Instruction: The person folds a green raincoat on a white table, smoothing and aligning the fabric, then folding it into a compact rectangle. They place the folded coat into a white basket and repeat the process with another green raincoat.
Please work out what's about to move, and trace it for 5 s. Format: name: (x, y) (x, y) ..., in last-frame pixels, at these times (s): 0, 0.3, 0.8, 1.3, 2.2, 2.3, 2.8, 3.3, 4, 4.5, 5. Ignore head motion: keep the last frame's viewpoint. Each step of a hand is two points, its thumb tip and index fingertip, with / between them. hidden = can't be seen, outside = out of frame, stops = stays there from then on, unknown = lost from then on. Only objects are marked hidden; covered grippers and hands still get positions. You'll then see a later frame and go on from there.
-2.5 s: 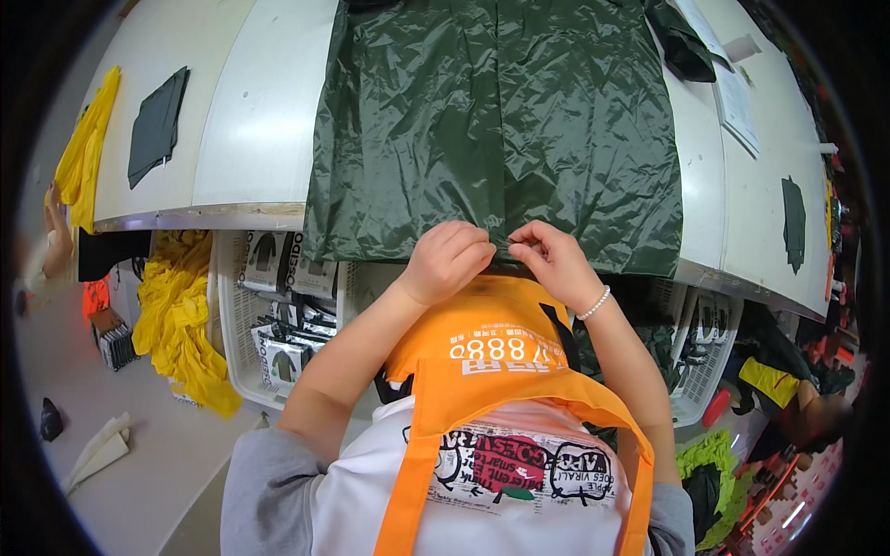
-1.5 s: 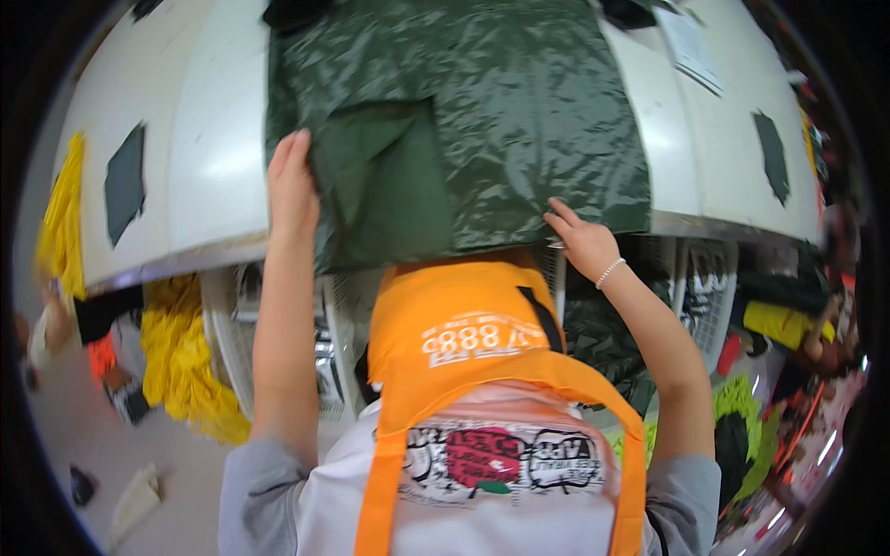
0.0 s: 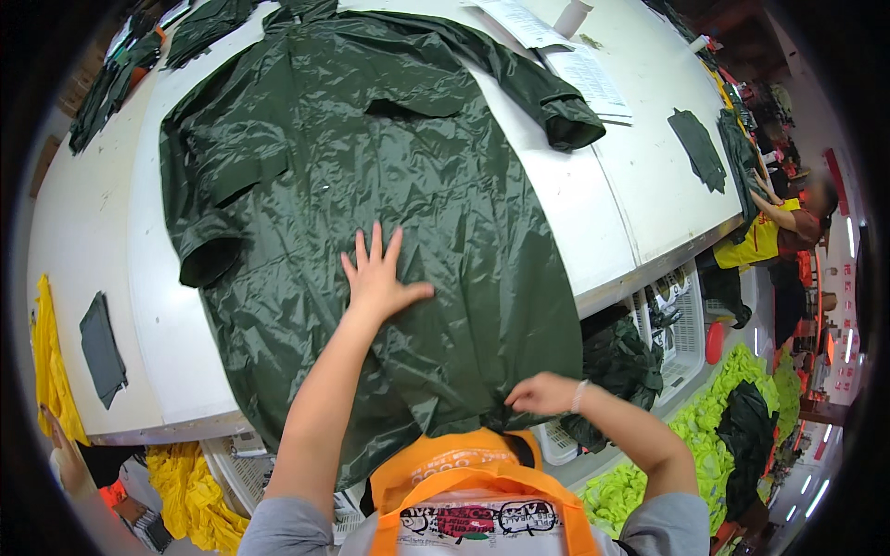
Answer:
green raincoat: (382, 229) (383, 212) (377, 172) (400, 195) (628, 476) (609, 534) (221, 286) (249, 280) (251, 273) (256, 288) (346, 240)
small red thread snips: hidden (656, 180) (623, 141) stops
left hand: (425, 291)/(397, 235) (419, 399)/(398, 350) (428, 172)/(405, 164) (545, 131)/(529, 99) outside outside (210, 487)/(190, 472) (140, 360)/(128, 372) (158, 304)/(136, 296) (165, 351)/(143, 344) (201, 432)/(213, 431)
right hand: (517, 409)/(512, 404) (650, 184)/(652, 181) (543, 134)/(534, 128) (484, 170)/(470, 172) (744, 413)/(750, 389) (818, 363)/(823, 325) (135, 146)/(139, 124) (381, 177)/(377, 144) (354, 168)/(349, 138) (324, 284)/(312, 249) (622, 273)/(622, 287)

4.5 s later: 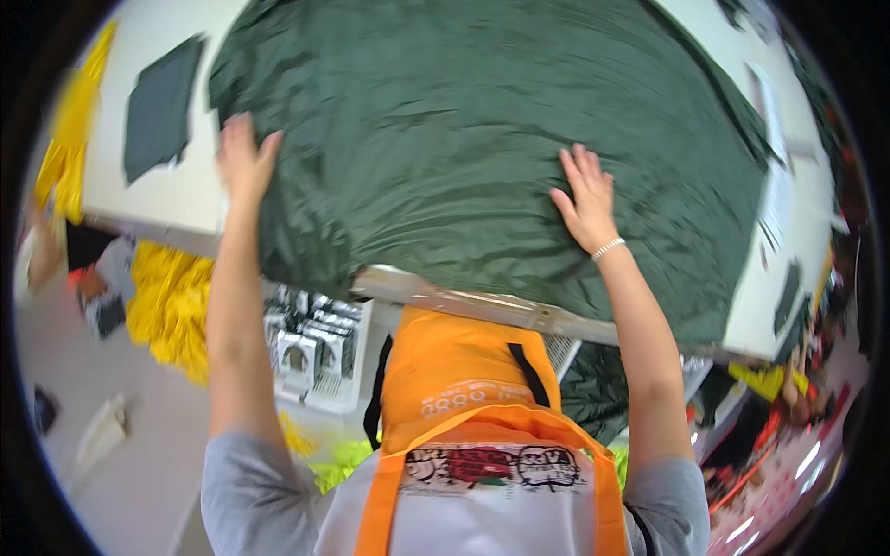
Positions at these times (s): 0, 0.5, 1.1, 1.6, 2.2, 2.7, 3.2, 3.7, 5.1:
green raincoat: (487, 146) (574, 162) (542, 192) (556, 134) (520, 127) (470, 116) (489, 124) (496, 133) (547, 145)
left hand: (275, 140)/(246, 118) (261, 252)/(269, 252) (230, 317)/(235, 311) (188, 142)/(197, 125) (267, 156)/(239, 165) (257, 155)/(242, 158) (255, 178)/(245, 157) (244, 183)/(242, 165) (405, 184)/(397, 135)
right hand: (560, 196)/(573, 158) (701, 336)/(693, 344) (702, 357)/(695, 369) (750, 219)/(740, 214) (663, 234)/(677, 207) (626, 169)/(637, 141) (357, 302)/(387, 242) (582, 229)/(584, 224) (622, 233)/(649, 206)

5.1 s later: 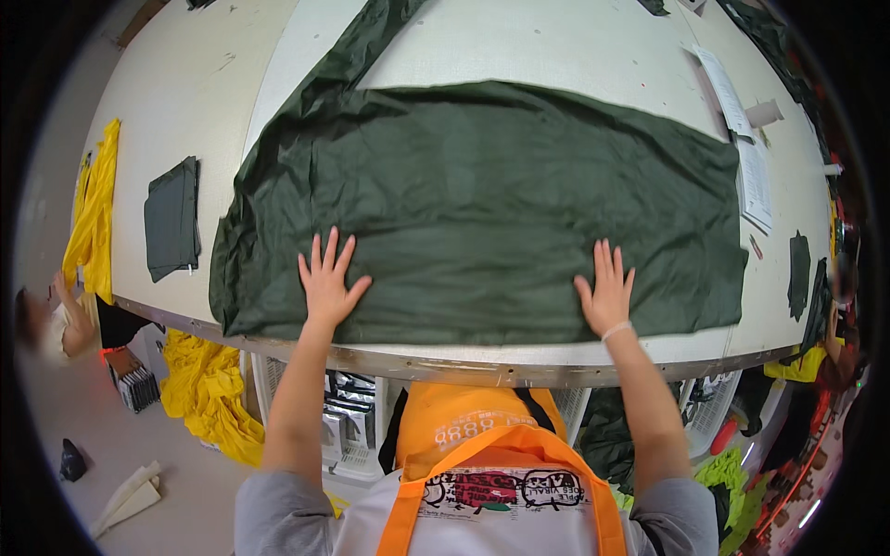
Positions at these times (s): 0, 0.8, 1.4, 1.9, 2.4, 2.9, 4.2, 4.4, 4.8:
green raincoat: (480, 215) (532, 228) (576, 263) (486, 290) (477, 298) (374, 285) (432, 294) (445, 272) (454, 277)
left hand: (368, 277)/(352, 238) (305, 129)/(275, 128) (183, 283)/(173, 271) (304, 355)/(282, 334) (353, 363)/(332, 345) (362, 365)/(356, 351) (251, 240)/(257, 223) (317, 233)/(275, 208) (327, 244)/(277, 219)
right hand: (577, 277)/(600, 241) (696, 163)/(687, 150) (763, 284)/(762, 273) (690, 342)/(700, 326) (714, 265)/(714, 253) (281, 135)/(287, 125) (777, 289)/(772, 291) (707, 243)/(698, 262) (617, 270)/(628, 239)

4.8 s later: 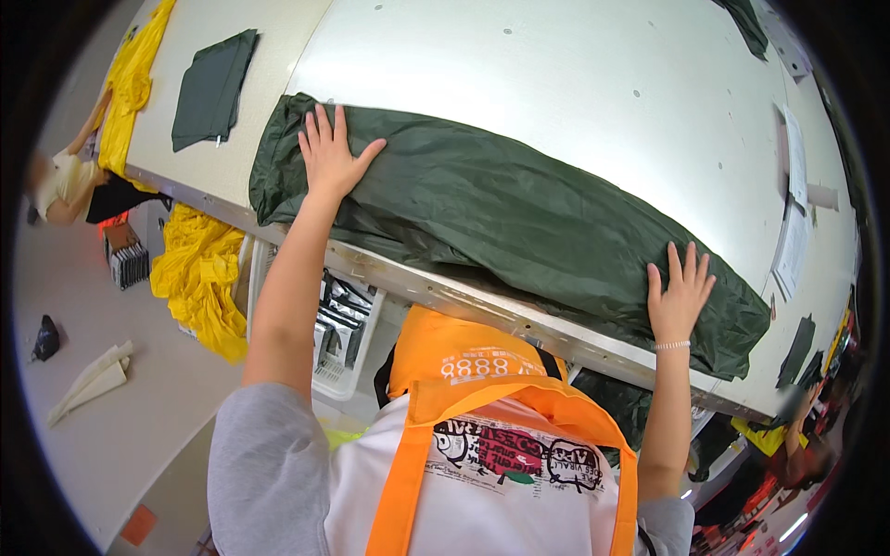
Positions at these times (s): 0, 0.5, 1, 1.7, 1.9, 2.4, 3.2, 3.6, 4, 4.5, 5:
green raincoat: (508, 215) (485, 212) (520, 222) (611, 262) (597, 252) (559, 225) (406, 173) (414, 188) (437, 207) (415, 194) (342, 184)
left hand: (381, 143)/(336, 104) (376, 142)/(343, 108) (475, 261)/(479, 182) (523, 251)/(532, 189) (609, 272)/(618, 222) (620, 250)/(616, 206) (585, 260)/(579, 234) (566, 266)/(566, 246) (572, 328)/(567, 302) (393, 282)/(389, 276) (281, 199)/(295, 198)
right hand: (658, 269)/(677, 246) (644, 266)/(663, 241) (570, 233)/(598, 199) (684, 351)/(684, 369) (699, 339)/(686, 343) (777, 296)/(778, 267) (561, 119)/(555, 104) (595, 143)/(599, 160) (596, 180)/(605, 162) (500, 216)/(498, 183) (293, 134)/(296, 129)

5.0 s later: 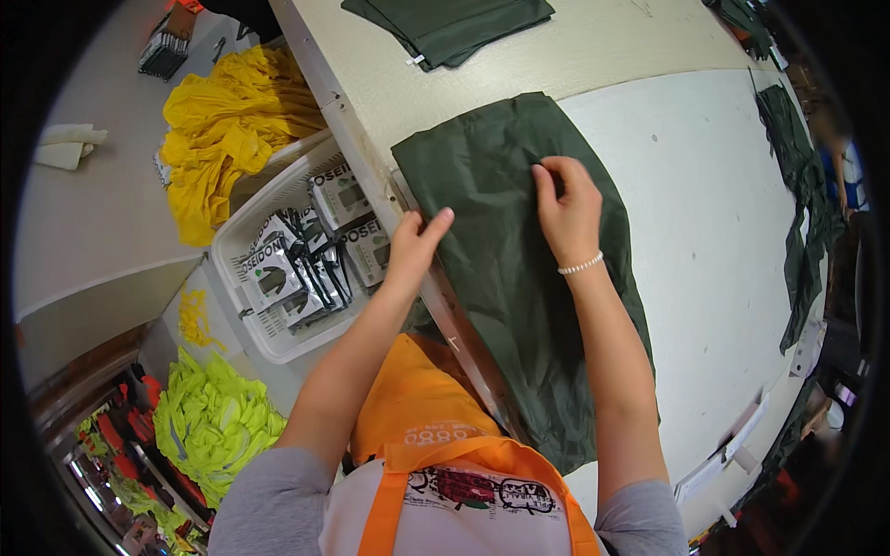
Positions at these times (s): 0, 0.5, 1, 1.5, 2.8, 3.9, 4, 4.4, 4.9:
green raincoat: (528, 271) (531, 258) (532, 256) (560, 300) (546, 294) (541, 313) (540, 312) (540, 308) (547, 324)
left hand: (446, 209)/(447, 210) (449, 222)/(451, 215) (454, 227)/(427, 185) (459, 295)/(456, 285) (444, 230)/(455, 232) (506, 305)/(523, 248) (506, 306)/(523, 248) (516, 290)/(528, 236) (516, 294)/(528, 234)
right hand: (531, 175)/(537, 174) (590, 185)/(592, 187) (585, 177)/(594, 139) (641, 228)/(652, 216) (616, 184)/(608, 203) (566, 198)/(572, 180) (567, 202)/(572, 188) (563, 191)/(580, 174) (573, 212)/(595, 180)

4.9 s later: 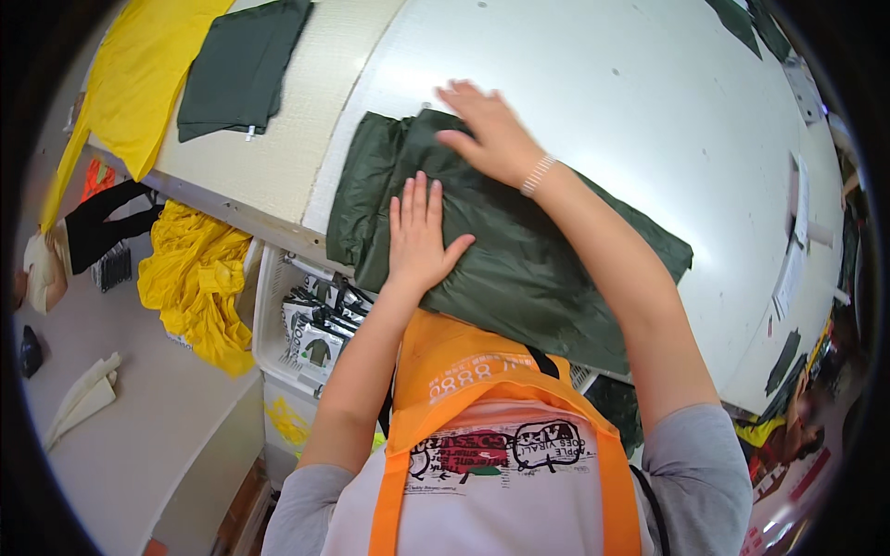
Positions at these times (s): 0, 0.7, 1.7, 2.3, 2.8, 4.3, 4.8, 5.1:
green raincoat: (508, 243) (525, 243) (513, 244) (528, 238) (534, 232) (567, 239) (568, 245) (569, 247)
left hand: (468, 235)/(433, 181) (585, 285)/(583, 238) (506, 239)/(535, 231) (442, 289)/(475, 289) (453, 170)/(453, 172) (497, 198)/(493, 192) (493, 210)/(465, 184) (523, 229)/(489, 190)
right hand: (443, 135)/(441, 92) (654, 304)/(660, 294) (566, 200)/(579, 163) (596, 246)/(608, 241) (591, 146)/(578, 147) (629, 211)/(628, 207) (626, 209)/(636, 187) (599, 235)/(649, 209)

